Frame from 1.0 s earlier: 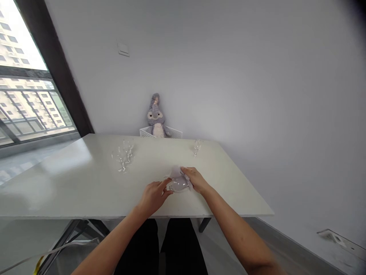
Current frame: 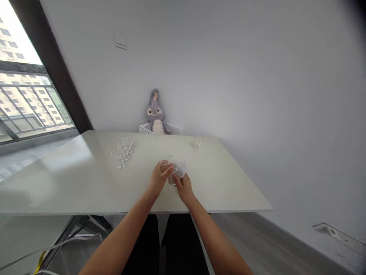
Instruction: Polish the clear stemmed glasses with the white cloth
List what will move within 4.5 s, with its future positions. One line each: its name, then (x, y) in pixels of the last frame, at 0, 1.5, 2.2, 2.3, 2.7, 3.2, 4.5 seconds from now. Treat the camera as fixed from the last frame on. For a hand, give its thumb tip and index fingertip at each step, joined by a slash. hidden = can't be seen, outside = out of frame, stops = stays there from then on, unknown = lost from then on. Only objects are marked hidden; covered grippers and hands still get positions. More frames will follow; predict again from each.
white cloth: (178, 171) (166, 181) (173, 184) (173, 184) (173, 184) (173, 184) (185, 186)
clear stemmed glass: (170, 166) (150, 159) (199, 149) (199, 150) (198, 147) stops
clear stemmed glass: (118, 157) (118, 157) (118, 157) (118, 157) (118, 157) (118, 157) (131, 161)
left hand: (173, 166)/(168, 160) (148, 158)/(141, 156) (170, 169)/(168, 164) (165, 171)/(164, 168) (165, 171)/(165, 168) (159, 169)/(157, 165) (125, 164)/(129, 165)
right hand: (174, 175)/(173, 170) (164, 191)/(164, 178) (196, 158)/(195, 159) (198, 157)/(197, 158) (197, 153)/(197, 154) (197, 154)/(198, 153) (198, 182)/(197, 182)

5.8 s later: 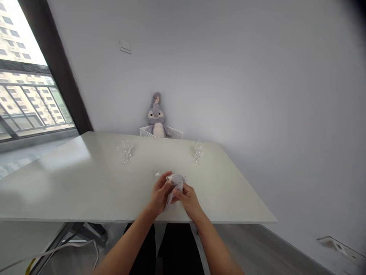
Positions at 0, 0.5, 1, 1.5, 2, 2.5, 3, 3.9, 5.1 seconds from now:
white cloth: (175, 187) (174, 189) (176, 198) (177, 204) (187, 189) (190, 204) (179, 190) (180, 171) (170, 174)
clear stemmed glass: (170, 179) (171, 179) (174, 186) (173, 186) (179, 185) (185, 202) (173, 195) (179, 167) (166, 163)
left hand: (171, 180)/(171, 172) (171, 181)/(175, 172) (174, 187)/(178, 178) (176, 192)/(180, 181) (172, 187)/(173, 178) (175, 205)/(174, 214) (166, 198)/(164, 205) (174, 181)/(176, 173) (167, 162)/(169, 160)
right hand: (174, 190)/(171, 184) (174, 190)/(170, 187) (181, 192)/(174, 193) (186, 187)/(181, 192) (186, 189)/(184, 196) (196, 215)/(196, 218) (183, 215)/(175, 196) (182, 176)/(176, 171) (169, 170)/(168, 172)

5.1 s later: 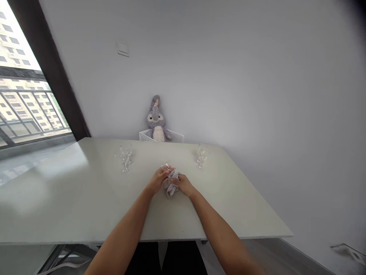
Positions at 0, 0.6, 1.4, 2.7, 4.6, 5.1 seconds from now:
white cloth: (172, 184) (188, 164) (178, 179) (181, 188) (179, 183) (188, 177)
clear stemmed glass: (168, 173) (162, 166) (169, 169) (197, 161) (205, 166) (205, 166)
clear stemmed glass: (125, 162) (125, 162) (125, 162) (125, 162) (136, 162) (166, 169)
left hand: (169, 171)/(171, 168) (164, 166)/(161, 163) (173, 174)/(169, 164) (183, 186)/(179, 171) (131, 162)/(136, 163) (163, 167)/(163, 165)
right hand: (171, 180)/(170, 181) (182, 170)/(181, 170) (176, 176)/(176, 174) (192, 168)/(191, 168) (188, 173)/(189, 176) (192, 174)/(195, 166)

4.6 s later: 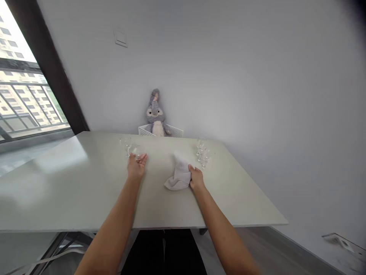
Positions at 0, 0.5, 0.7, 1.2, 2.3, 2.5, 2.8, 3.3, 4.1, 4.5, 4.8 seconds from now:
white cloth: (179, 175) (188, 168) (176, 175) (177, 182) (179, 184) (171, 187) (178, 185) (181, 183) (179, 165) (176, 163) (170, 157)
clear stemmed glass: (136, 154) (165, 160) (169, 162) (176, 166) (176, 167) (172, 168) (176, 167) (179, 165) (177, 167) (173, 159) (170, 156)
left hand: (130, 154)/(135, 155) (163, 159)/(163, 158) (169, 162)/(167, 158) (177, 168)/(177, 159) (176, 169)/(177, 160) (171, 163)/(176, 162) (176, 168)/(177, 161) (173, 170)/(175, 162) (177, 174)/(175, 173) (170, 167)/(172, 163) (168, 166)/(172, 170)
right hand: (188, 165)/(189, 168) (192, 165)/(195, 158) (178, 170)/(178, 160) (181, 168)/(178, 168) (179, 170)/(176, 168) (174, 177)/(173, 175) (177, 172)/(176, 170) (183, 171)/(181, 171) (178, 163)/(180, 169) (182, 160)/(180, 155) (172, 166)/(169, 158)

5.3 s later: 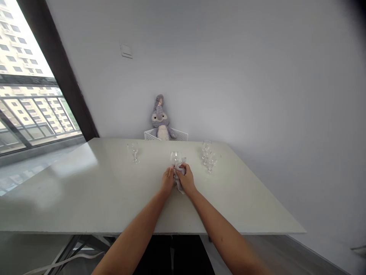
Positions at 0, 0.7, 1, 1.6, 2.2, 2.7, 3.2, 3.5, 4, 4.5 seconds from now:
white cloth: (180, 176) (187, 186) (183, 179) (182, 178) (179, 195) (179, 195) (179, 195) (179, 195) (176, 190) (178, 183)
clear stemmed glass: (176, 161) (175, 169) (175, 168) (169, 165) (180, 172) (217, 172) (217, 169) (215, 171) stops
clear stemmed glass: (134, 152) (134, 152) (134, 152) (134, 152) (134, 152) (134, 152) (134, 152) (134, 152) (134, 155) (145, 150)
left hand: (172, 167)/(177, 170) (179, 172)/(179, 164) (180, 173)/(175, 164) (171, 165)/(164, 160) (185, 177)/(177, 162) (169, 188)/(168, 178) (164, 189)/(164, 180) (163, 187)/(161, 180) (125, 158)/(133, 156) (140, 151)/(143, 152)
right hand: (179, 171)/(179, 167) (178, 179)/(177, 180) (179, 177)/(181, 179) (182, 171)/(181, 171) (187, 178)/(185, 170) (213, 178)/(211, 180) (213, 178)/(212, 179) (219, 184)/(218, 182) (182, 178)/(187, 183) (187, 169)/(186, 169)

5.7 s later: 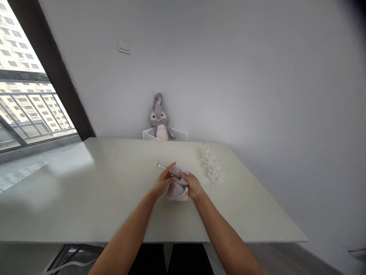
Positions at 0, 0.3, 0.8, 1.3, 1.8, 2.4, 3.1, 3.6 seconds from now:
white cloth: (178, 186) (176, 191) (174, 194) (174, 193) (183, 191) (191, 167) (185, 182) (187, 175)
clear stemmed glass: (173, 171) (172, 173) (172, 174) (173, 173) (179, 173) (170, 166) (183, 169) (188, 164)
left hand: (176, 177)/(175, 164) (170, 170)/(173, 165) (170, 170)/(173, 166) (171, 170)/(173, 164) (174, 178)/(176, 169) (166, 174)/(165, 169) (178, 178)/(177, 174) (177, 177)/(180, 175)
right hand: (181, 172)/(177, 172) (173, 181)/(172, 180) (173, 181)/(171, 179) (173, 181)/(171, 177) (181, 176)/(180, 176) (180, 175)/(181, 166) (194, 167)/(182, 169) (181, 171)/(181, 171)

